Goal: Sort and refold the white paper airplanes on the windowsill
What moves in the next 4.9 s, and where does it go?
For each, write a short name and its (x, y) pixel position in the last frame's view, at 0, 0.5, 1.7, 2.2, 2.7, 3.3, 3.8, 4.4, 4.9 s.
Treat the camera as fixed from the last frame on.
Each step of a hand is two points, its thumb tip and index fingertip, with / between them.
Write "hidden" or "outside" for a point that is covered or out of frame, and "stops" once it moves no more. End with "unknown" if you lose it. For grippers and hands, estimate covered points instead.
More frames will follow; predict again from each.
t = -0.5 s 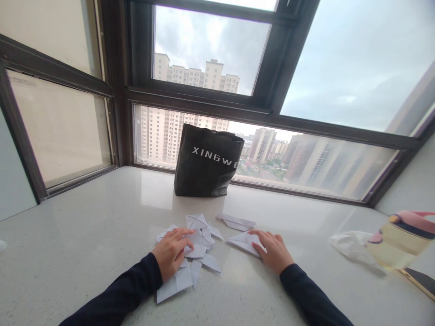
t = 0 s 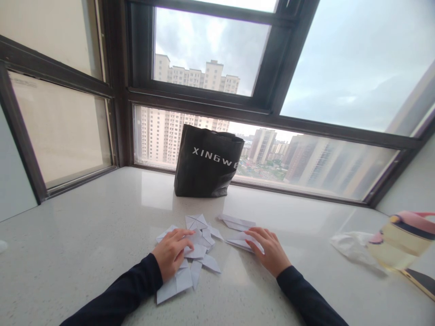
white folded paper triangle: (197, 240) (197, 240) (191, 242) (190, 240) (195, 236) (238, 231) (247, 238) stops
left hand: (177, 251)/(192, 252) (178, 252)/(192, 254) (179, 242)/(190, 237) (187, 247)/(184, 236) (185, 235)/(184, 235) (197, 255)/(204, 242) (194, 250)/(203, 243) (192, 248)/(201, 242) (182, 243)/(191, 237)
right hand: (249, 241)/(244, 235) (244, 247)/(239, 240) (242, 247)/(237, 247) (244, 244)/(241, 244) (249, 238)/(245, 240) (243, 227)/(240, 234) (254, 230)/(255, 223) (252, 239)/(253, 224) (259, 232)/(254, 223)

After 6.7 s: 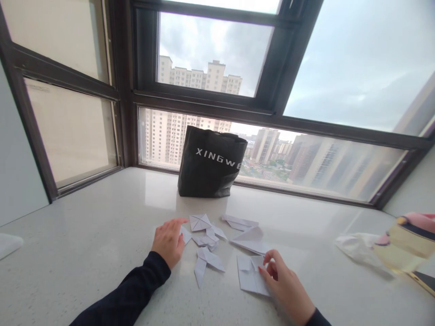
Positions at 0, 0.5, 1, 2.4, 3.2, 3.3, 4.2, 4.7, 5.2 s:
white folded paper square: (182, 235) (184, 234) (168, 232) (262, 262) (256, 277) (256, 277) (256, 277) (256, 277) hidden
white folded paper square: (199, 223) (199, 223) (199, 223) (199, 223) (199, 223) (199, 223) (237, 262) (266, 272) (254, 275)
left hand: (179, 238)/(188, 225) (182, 232)/(184, 231) (176, 237)/(185, 224) (214, 268)/(218, 257) (201, 252)/(207, 239) (198, 245)/(200, 237) (222, 262)/(224, 257) (208, 261)/(220, 254) (207, 262)/(219, 267)
right hand: (261, 267)/(265, 267) (263, 264)/(264, 263) (247, 266)/(244, 247) (264, 264)/(266, 261) (261, 260)/(262, 254) (257, 260)/(257, 254) (251, 270)/(244, 267) (271, 255)/(260, 250) (258, 258)/(254, 254)

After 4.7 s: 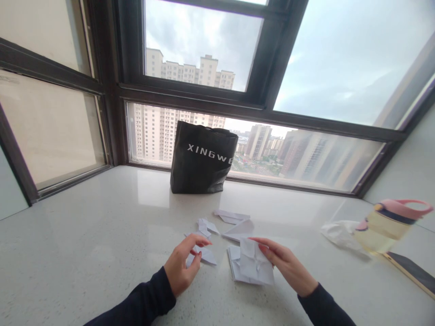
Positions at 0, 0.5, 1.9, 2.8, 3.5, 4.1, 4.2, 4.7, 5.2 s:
white folded paper square: (256, 262) (245, 265) (242, 261) stops
white V-shaped folded paper: (205, 255) (205, 255) (205, 255) (205, 255) (205, 255) (201, 273) (205, 274) (230, 262) (254, 311)
left hand: (200, 255)/(211, 248) (199, 256)/(210, 260) (188, 249)/(200, 251) (191, 250)/(196, 242) (196, 245)/(196, 238) (202, 266)/(197, 259) (208, 260)/(200, 253) (222, 269)/(217, 269) (200, 257)/(204, 244)
right hand: (260, 245)/(250, 241) (248, 249)/(245, 246) (248, 288)/(235, 270) (246, 269)/(235, 257) (255, 268)/(238, 261) (262, 273)/(239, 260) (253, 270)/(237, 257) (237, 272)/(238, 268) (268, 322)/(260, 300)

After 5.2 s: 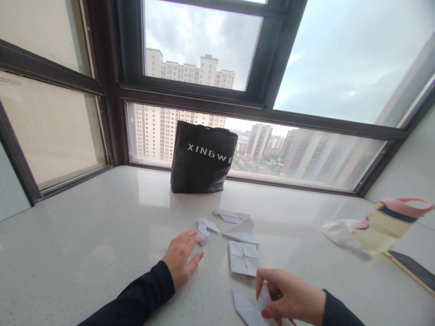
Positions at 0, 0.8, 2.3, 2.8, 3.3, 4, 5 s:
white V-shaped folded paper: (201, 238) (194, 236) (251, 297) (251, 298) (251, 298) hidden hidden
white V-shaped folded paper: (207, 225) (207, 225) (207, 225) (207, 225) (204, 223) (253, 295) (254, 309)
right hand: (268, 320)/(260, 299) (251, 289)/(263, 293) (260, 321)/(251, 307) (226, 261)/(225, 260) (214, 228)/(208, 230) (263, 295)/(255, 289) (262, 289)/(275, 299)

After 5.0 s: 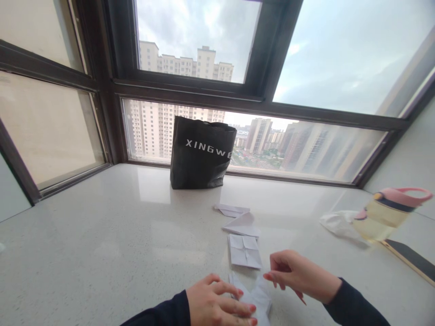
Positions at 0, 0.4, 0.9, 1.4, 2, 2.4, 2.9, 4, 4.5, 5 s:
white V-shaped folded paper: (254, 298) (251, 294) (252, 292) (252, 288) stops
left hand: outside/(256, 325) outside/(253, 325) outside/(257, 321) (183, 239)/(196, 229) (187, 243)/(194, 229) stops
right hand: (262, 279)/(274, 288) (260, 299)/(277, 316) (258, 290)/(278, 312) (189, 319)/(189, 293) (170, 319)/(175, 274) (181, 298)/(174, 273) (180, 295)/(175, 274) (179, 294)/(175, 274) (178, 295)/(175, 274) (182, 294)/(175, 275)

